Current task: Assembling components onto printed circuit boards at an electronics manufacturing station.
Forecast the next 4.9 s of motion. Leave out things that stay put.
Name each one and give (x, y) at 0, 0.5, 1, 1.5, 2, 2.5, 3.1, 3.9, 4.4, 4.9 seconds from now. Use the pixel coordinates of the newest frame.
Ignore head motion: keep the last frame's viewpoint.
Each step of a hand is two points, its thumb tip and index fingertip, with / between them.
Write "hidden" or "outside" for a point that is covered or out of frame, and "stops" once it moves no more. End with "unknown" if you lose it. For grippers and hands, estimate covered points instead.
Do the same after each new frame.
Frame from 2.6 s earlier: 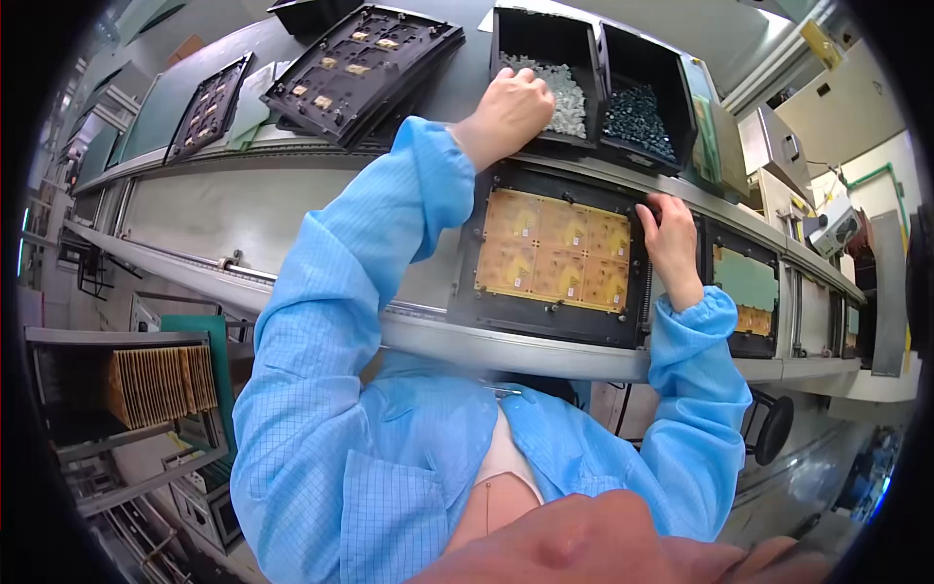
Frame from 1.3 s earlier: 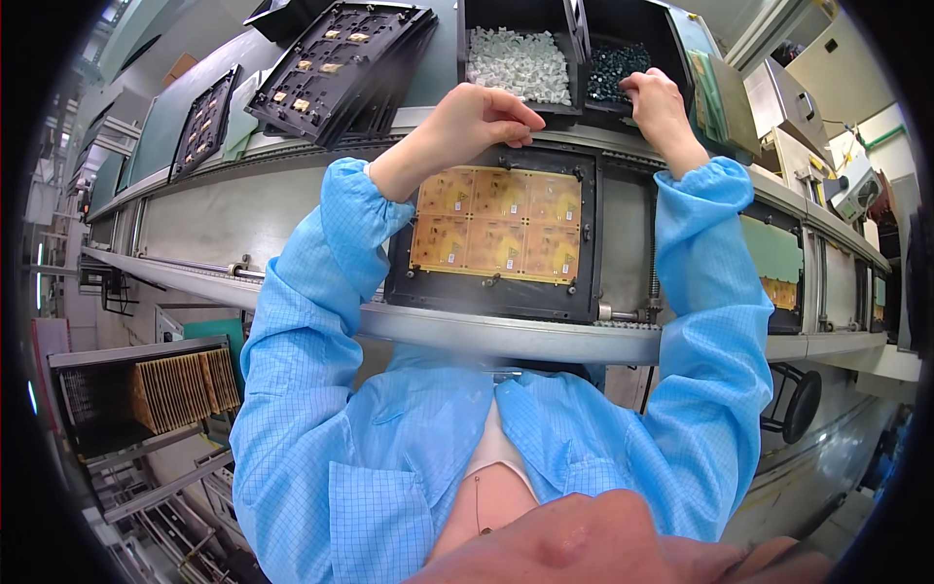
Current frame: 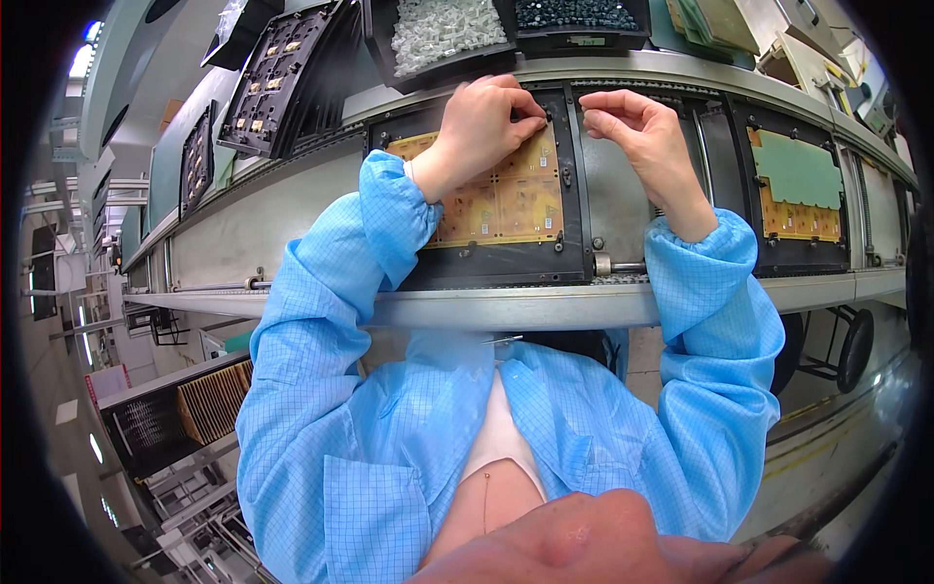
small white connector: (549, 120) (521, 109) stops
small dark capacitor: (585, 111) (271, 190) (246, 175) (267, 153) (273, 133) (271, 124) (271, 117) (759, 90) stops
small white connector: hidden hidden hidden hidden hidden hidden (257, 115) (290, 78) (578, 52) (768, 119)
left hand: (538, 122)/(535, 118) (272, 201)/(271, 199) (250, 183)/(253, 178) (252, 145)/(252, 143) (255, 113)/(256, 111) (260, 114)/(261, 112) (256, 115)/(258, 114) (288, 79)/(290, 78) (364, 22)/(366, 22) (721, 2)/outside
right hand: (589, 112)/(581, 98) (270, 195)/(274, 179) (245, 176)/(248, 168) (266, 153)/(268, 146) (273, 134)/(272, 128) (273, 124)/(270, 121) (273, 117)/(271, 115) (307, 41)/(309, 41) outside (752, 19)/(746, 17)

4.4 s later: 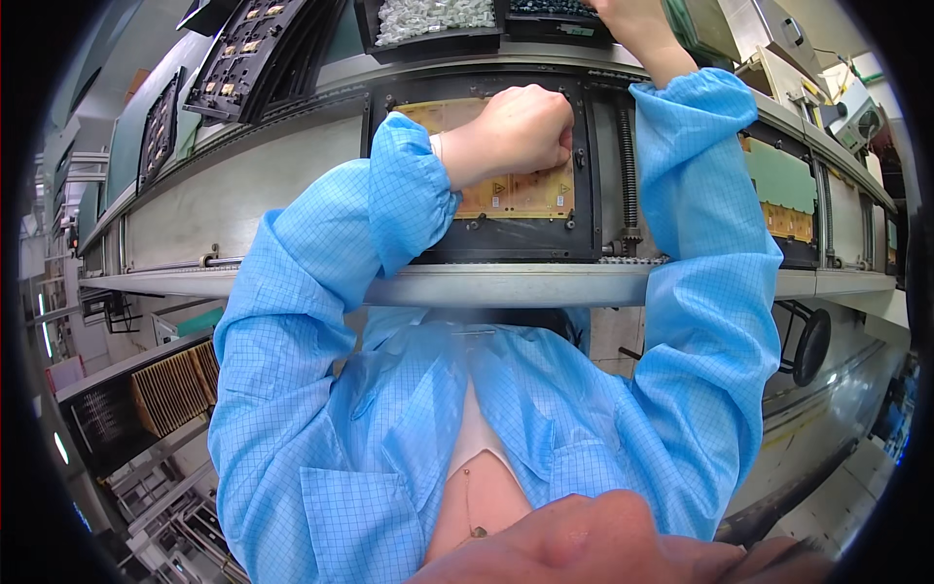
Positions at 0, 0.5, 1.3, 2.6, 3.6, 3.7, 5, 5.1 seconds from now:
small white connector: (705, 229) (790, 276) stops
small dark capacitor: hidden (858, 291) (867, 353) (839, 353) (852, 349) stops
small white connector: hidden hidden hidden hidden (838, 272) (838, 272) (826, 296) (825, 298)
left hand: (512, 152)/(512, 147) (851, 272)/(851, 269) (884, 315)/(884, 313) (864, 330)/(864, 327) (868, 326)/(867, 323) (868, 326)/(867, 323) (857, 341)/(856, 338) (856, 342)/(856, 339)
right hand: (570, 5)/outside (855, 292)/(853, 284) (867, 355)/(870, 347) (841, 352)/(843, 350) (852, 351)/(854, 350) stops

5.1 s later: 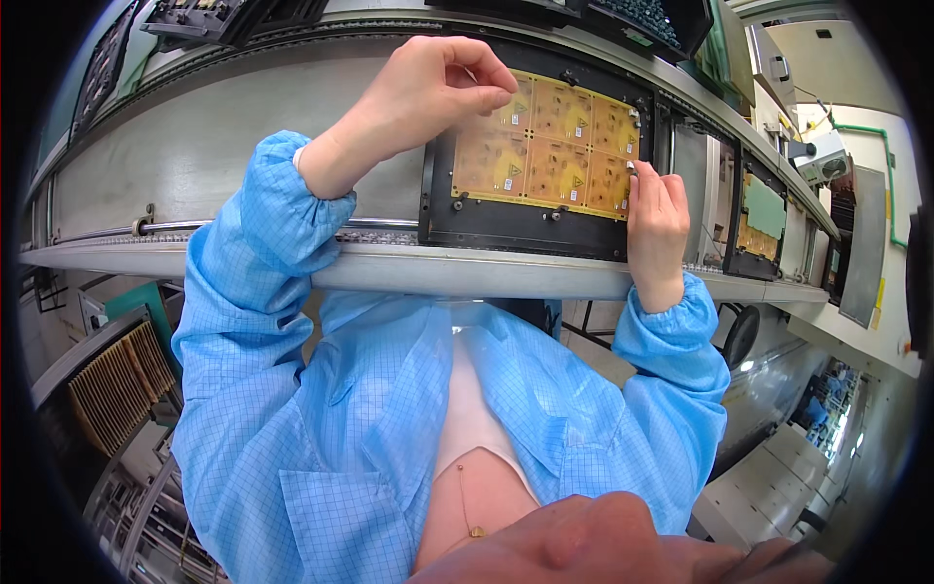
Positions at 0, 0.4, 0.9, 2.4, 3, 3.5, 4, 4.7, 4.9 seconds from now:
small dark capacitor: (632, 172) (660, 195) stops
small white connector: (514, 95) (520, 117) (598, 160) hidden (662, 133) stops
small dark capacitor: hidden hidden hidden (699, 140) (677, 147) (655, 135) stops
left hand: (503, 95)/(508, 93) (523, 122)/(527, 112) (741, 253)/(740, 231) (786, 229)/(785, 221) (726, 15)/outside outside (777, 27)/(762, 9) (757, 123)/(759, 102) (734, 205)/(738, 185)
right hand: (638, 182)/(638, 161) (685, 185)/(694, 158) (763, 50)/(756, 34) (826, 252)/(822, 230) (795, 234)/(788, 217) (751, 200)/(748, 188) (751, 200)/(751, 188) (743, 185)/(744, 177) (745, 186)/(747, 180)

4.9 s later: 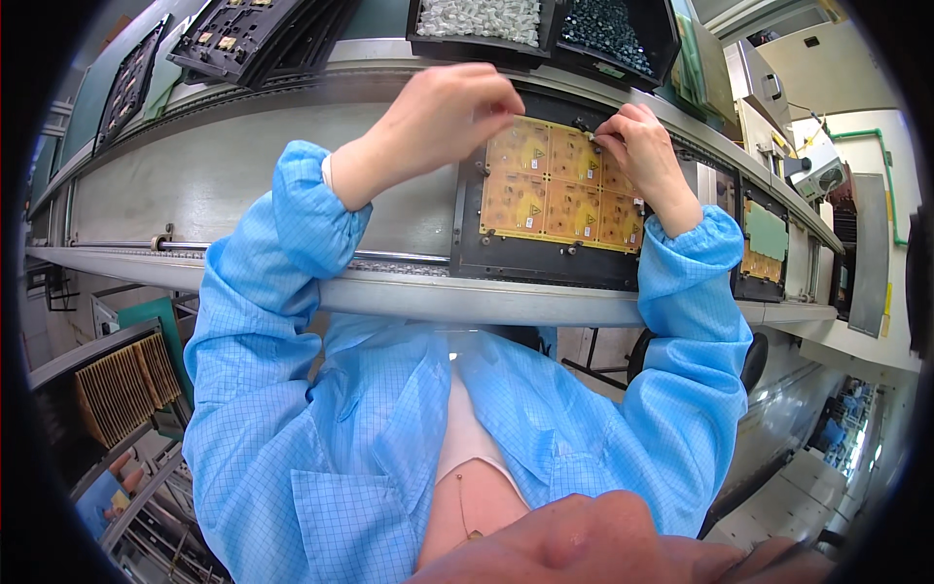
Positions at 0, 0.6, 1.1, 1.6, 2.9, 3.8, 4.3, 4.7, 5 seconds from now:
black carrier with yellow circuit board panel: (574, 184) (569, 181) (504, 171) (805, 275) stops
small dark capacitor: (595, 142) (576, 133) (838, 263) stops
small white connector: hidden hidden hidden (724, 290) hidden (824, 289) stops
small dark capacitor: hidden hidden hidden (681, 47) (719, 176) (735, 221) (727, 226) (742, 237) (748, 238)
left hand: (509, 120)/(512, 110) (457, 232)/(462, 226) (376, 216)/(387, 203) (589, 214)/(584, 206) (665, 208)/(656, 197) (643, 23)/(636, 21) (745, 68)/(738, 59) (768, 124)/(764, 111) (770, 130)/(764, 115)
right hand: (604, 136)/(607, 131) (596, 121)/(597, 116) (630, 39)/(628, 29) (692, 53)/(689, 44) (731, 187)/(723, 174) (745, 224)/(733, 211) (735, 231)/(732, 224) (747, 240)/(751, 230) (753, 240)/(759, 228)

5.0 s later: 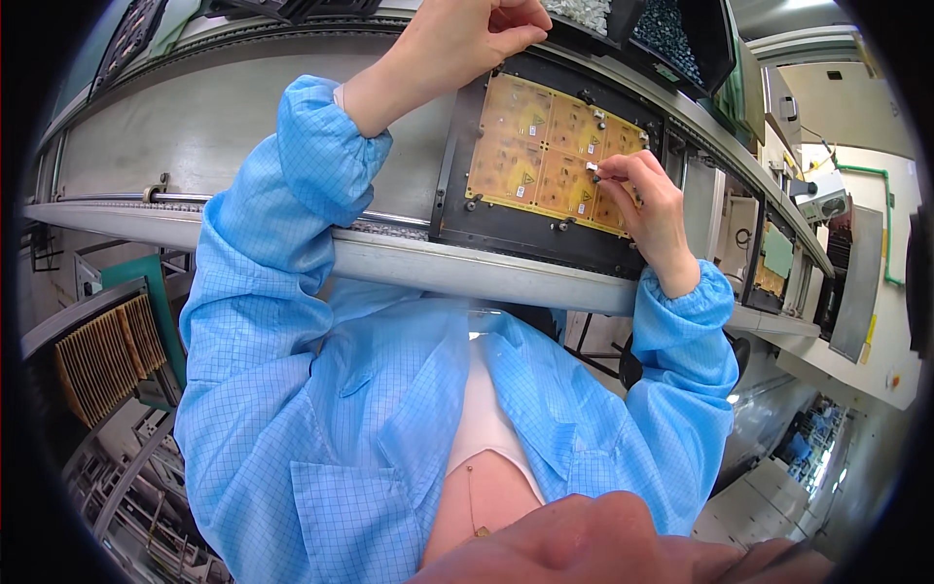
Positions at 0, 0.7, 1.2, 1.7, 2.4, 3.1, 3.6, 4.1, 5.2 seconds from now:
small dark capacitor: (597, 175) (593, 181) (608, 188) (614, 189) (615, 200) (551, 176) stops
small white connector: hidden hidden hidden hidden hidden hidden (492, 116) hidden (555, 103)
small dark capacitor: hidden hidden hidden hidden hidden hidden hidden (589, 28) (544, 99)
left hand: (547, 36)/(546, 25) (529, 54)/(530, 45) (534, 69)/(536, 57) (544, 64)/(546, 51) (532, 74)/(534, 62) (513, 99)/(519, 89) (485, 111)/(493, 106) (494, 95)/(498, 86) outside
right hand: (608, 180)/(610, 165) (612, 198)/(605, 183) (624, 205)/(620, 189) (637, 217)/(624, 194) (643, 226)/(632, 204) (626, 196)/(626, 181) (609, 40)/(606, 35) (597, 33)/(593, 23) (558, 101)/(544, 91)

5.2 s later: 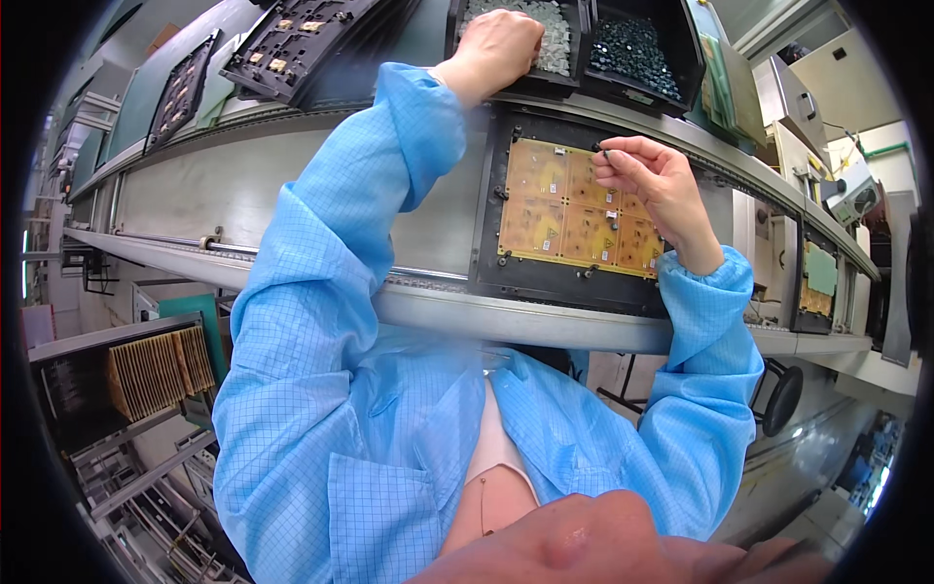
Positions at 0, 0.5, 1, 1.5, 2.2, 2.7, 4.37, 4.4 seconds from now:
small dark capacitor: (601, 152) (614, 161) (633, 167) (640, 169) (626, 175) (626, 175) hidden hidden
small white connector: hidden hidden (571, 48) (559, 55) (555, 120) (550, 165) (533, 153) (535, 156)
left hand: (533, 47)/(527, 44) (569, 40)/(570, 35) (568, 48)/(578, 41) (554, 57)/(555, 50) (559, 117)/(559, 115) (552, 165)/(558, 167) (533, 163)/(538, 158) (533, 163)/(539, 157)
right hand: (615, 152)/(601, 143) (624, 168)/(617, 157) (649, 171)/(645, 160) (658, 176)/(653, 162) (662, 118)/(660, 106) (638, 61)/(634, 51) (535, 178)/(533, 167) (536, 178)/(534, 167)

